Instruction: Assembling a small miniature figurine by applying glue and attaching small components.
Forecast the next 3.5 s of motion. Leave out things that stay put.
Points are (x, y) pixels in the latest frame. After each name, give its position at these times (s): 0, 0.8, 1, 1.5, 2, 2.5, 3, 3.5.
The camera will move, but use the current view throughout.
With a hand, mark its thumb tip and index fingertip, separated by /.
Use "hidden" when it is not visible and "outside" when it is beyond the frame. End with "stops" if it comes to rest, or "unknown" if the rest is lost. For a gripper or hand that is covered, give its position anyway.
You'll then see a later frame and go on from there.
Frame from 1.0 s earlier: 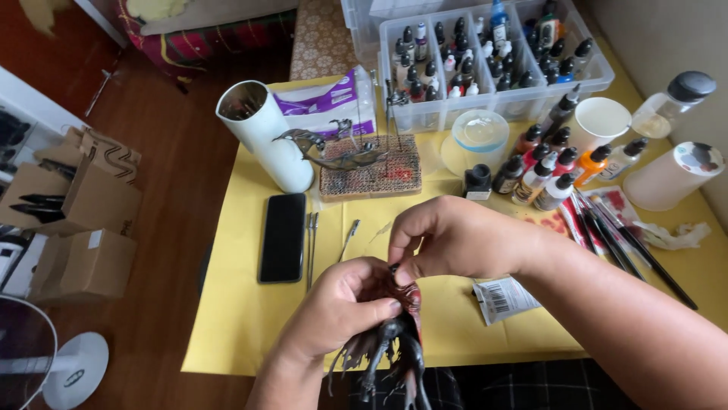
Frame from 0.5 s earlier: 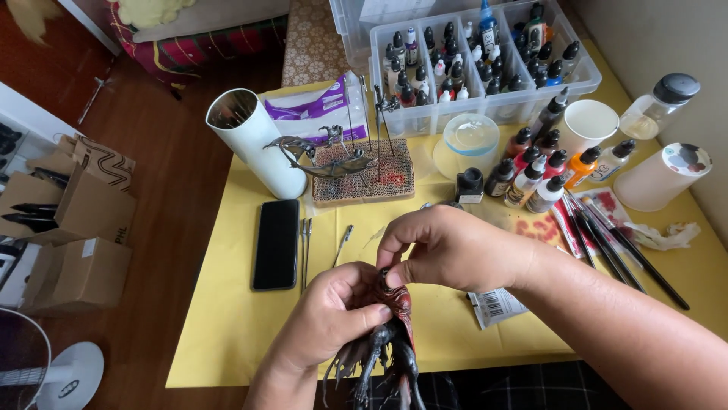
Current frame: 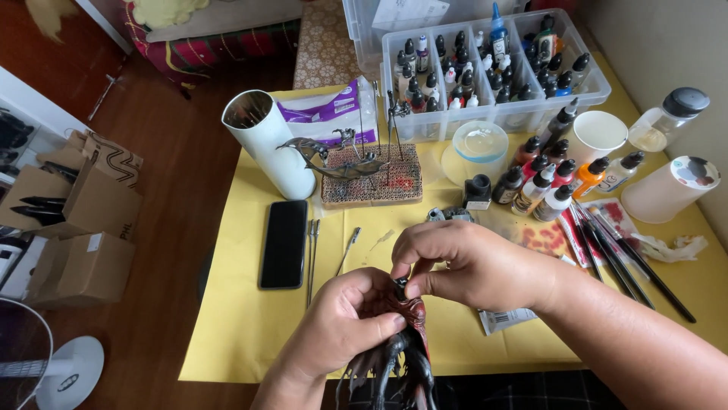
dark red and black caped figurine: (404, 336) (409, 331) (409, 331) (405, 326) (406, 318) (416, 316) (416, 311) (415, 309)
left hand: (404, 317)/(402, 299) (408, 312)/(409, 302) (404, 312)/(404, 298) (403, 305)/(405, 289) (403, 302)/(410, 280) (408, 300)/(407, 269) (406, 293)/(396, 266) (407, 294)/(395, 268)
right hand: (406, 289)/(401, 279) (412, 297)/(401, 286) (411, 300)/(400, 286) (409, 293)/(399, 274) (430, 255)/(438, 257) (444, 268)/(436, 256) (427, 285)/(419, 269) (423, 281)/(419, 270)

